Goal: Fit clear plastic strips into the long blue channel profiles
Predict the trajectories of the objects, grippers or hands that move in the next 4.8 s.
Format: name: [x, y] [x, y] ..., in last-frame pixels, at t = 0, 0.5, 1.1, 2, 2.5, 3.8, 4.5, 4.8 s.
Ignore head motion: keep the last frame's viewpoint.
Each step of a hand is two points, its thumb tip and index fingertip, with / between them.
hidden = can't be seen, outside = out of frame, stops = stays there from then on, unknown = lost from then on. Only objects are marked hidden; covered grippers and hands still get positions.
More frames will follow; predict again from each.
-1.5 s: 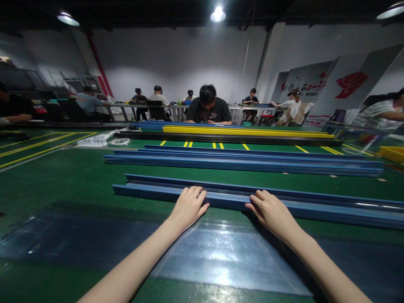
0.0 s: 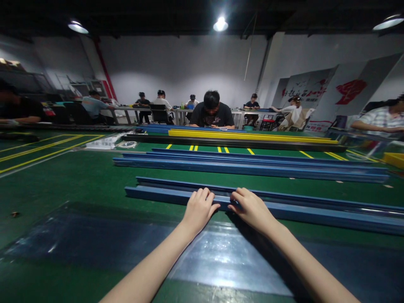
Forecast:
long blue channel profile: [262, 202] [258, 202] [273, 205] [277, 208] [281, 207] [281, 207] [284, 211] [289, 210]
left hand: [218, 205]/[213, 201] [219, 206]/[215, 201] [219, 206]/[213, 202] [219, 205]/[212, 203] [218, 205]/[215, 198] [207, 202]/[201, 199] [215, 207]/[212, 202] [211, 206]/[206, 203]
right hand: [232, 205]/[233, 204] [236, 203]/[237, 205] [262, 206]/[263, 210] [244, 207]/[246, 207] [239, 206]/[239, 209] [251, 205]/[239, 205] [268, 210]/[254, 206] [263, 212]/[254, 209]

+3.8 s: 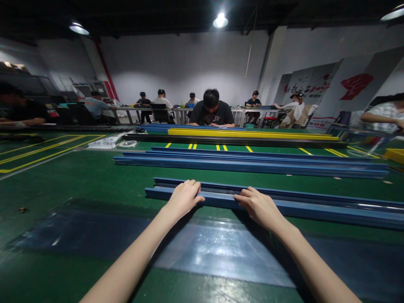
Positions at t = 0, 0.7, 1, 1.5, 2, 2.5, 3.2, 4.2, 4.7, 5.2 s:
long blue channel profile: [275, 203] [277, 206] [282, 205] [281, 206] [264, 205] [254, 203] stops
left hand: [203, 199]/[198, 195] [211, 203]/[208, 198] [208, 202]/[202, 199] [194, 201]/[190, 199] [184, 199]/[180, 198] [186, 200]/[183, 198] [185, 200]/[183, 198] [182, 200]/[180, 197] [184, 203]/[182, 201] [182, 205]/[179, 201]
right hand: [246, 201]/[234, 201] [263, 206]/[250, 202] [257, 207]/[250, 205] [246, 204]/[249, 209] [238, 205]/[238, 205] [225, 205]/[223, 201] [208, 202]/[208, 203] [211, 201]/[210, 202] [217, 202]/[216, 204] [213, 204]/[215, 205]

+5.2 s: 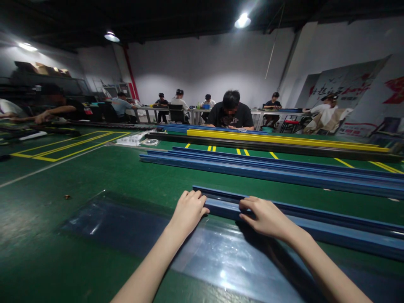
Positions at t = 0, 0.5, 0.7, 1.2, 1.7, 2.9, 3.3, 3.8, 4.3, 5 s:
long blue channel profile: [292, 221] [290, 221] [289, 221] [290, 221] [294, 220] [349, 232] [351, 234] [321, 224] [302, 215] [298, 217]
left hand: [207, 210]/[204, 206] [201, 207]/[196, 205] [201, 207]/[196, 204] [201, 206]/[196, 204] [201, 205]/[199, 203] [278, 226]/[271, 220] [278, 223]/[273, 220] [243, 210]/[241, 210] [213, 200]/[213, 201] [277, 218]/[271, 213]
right hand: [242, 214]/[243, 215] [233, 213]/[233, 215] [233, 213]/[232, 215] [233, 212]/[231, 215] [230, 211]/[227, 214] [316, 228]/[312, 231] [317, 228]/[311, 231] [279, 217]/[274, 218] [267, 215]/[263, 212] [315, 223]/[319, 225]

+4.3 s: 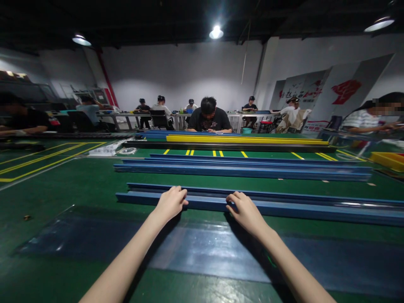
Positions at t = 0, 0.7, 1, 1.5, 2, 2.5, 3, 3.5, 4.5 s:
long blue channel profile: [256, 202] [257, 204] [247, 202] [237, 198] [233, 197] [243, 197] [237, 191] [223, 182] [230, 180]
long blue channel profile: [241, 170] [241, 170] [241, 170] [241, 170] [241, 170] [241, 170] [241, 170] [241, 170] [231, 169]
left hand: [184, 199]/[184, 201] [238, 207]/[234, 204] [223, 203]/[221, 202] [188, 194]/[184, 195] [210, 199]/[208, 197] [215, 191]/[208, 195] [199, 180]/[198, 187] [197, 176]/[196, 181] [216, 168]/[214, 174]
right hand: [229, 206]/[227, 204] [266, 207]/[268, 208] [253, 204]/[255, 206] [216, 203]/[216, 197] [265, 203]/[266, 201] [259, 201]/[264, 200] [257, 196]/[261, 196] [249, 189]/[254, 189] [245, 172]/[246, 174]

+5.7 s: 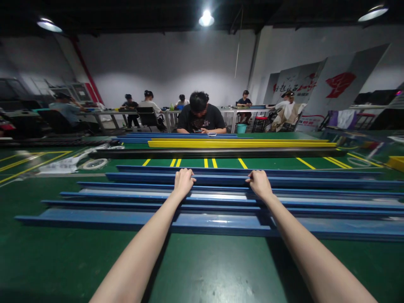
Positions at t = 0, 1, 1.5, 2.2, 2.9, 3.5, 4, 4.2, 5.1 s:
long blue channel profile: [237, 177] [229, 205] [236, 267] [227, 260] [221, 238] [206, 242] [191, 249] [175, 253] [127, 263]
left hand: [193, 180]/[193, 179] [156, 207]/[156, 210] [148, 250]/[150, 255] [143, 252]/[145, 254] [149, 240]/[149, 240] [124, 256]/[133, 242] [156, 248]/[158, 249] [139, 249]/[142, 251] [208, 271]/[212, 267]
right hand: [248, 180]/[247, 180] [261, 206]/[259, 208] [265, 261]/[265, 269] [251, 257]/[247, 264] [243, 237]/[239, 240] [186, 246]/[185, 245] [217, 259]/[209, 248] [265, 256]/[261, 246] [234, 267]/[241, 272]

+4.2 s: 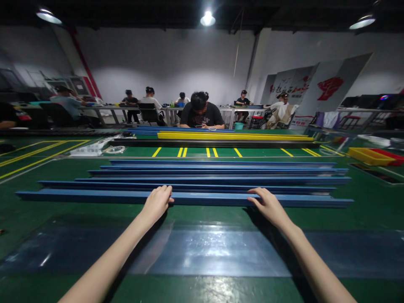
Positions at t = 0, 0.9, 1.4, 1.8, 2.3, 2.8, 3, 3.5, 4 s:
long blue channel profile: [193, 196] [164, 198] [153, 198] [152, 199] [157, 200] [163, 198] [167, 197] stops
clear plastic strip: [208, 250] [208, 250] [208, 250] [208, 250] [208, 250] [208, 250] [208, 250] [208, 250] [231, 251]
left hand: [168, 196]/[170, 197] [213, 206]/[216, 205] [201, 205]/[203, 207] [202, 205]/[204, 207] [239, 226]/[234, 222] [237, 245]/[231, 226] [236, 245]/[230, 226] [234, 238]/[229, 223] [234, 234]/[230, 222]
right hand: [249, 198]/[247, 195] [229, 205]/[234, 208] [237, 202]/[236, 200] [263, 207]/[269, 209] [263, 208]/[269, 210] [268, 203]/[269, 205] [271, 207]/[268, 204] [264, 232]/[267, 225] [266, 230]/[272, 224]

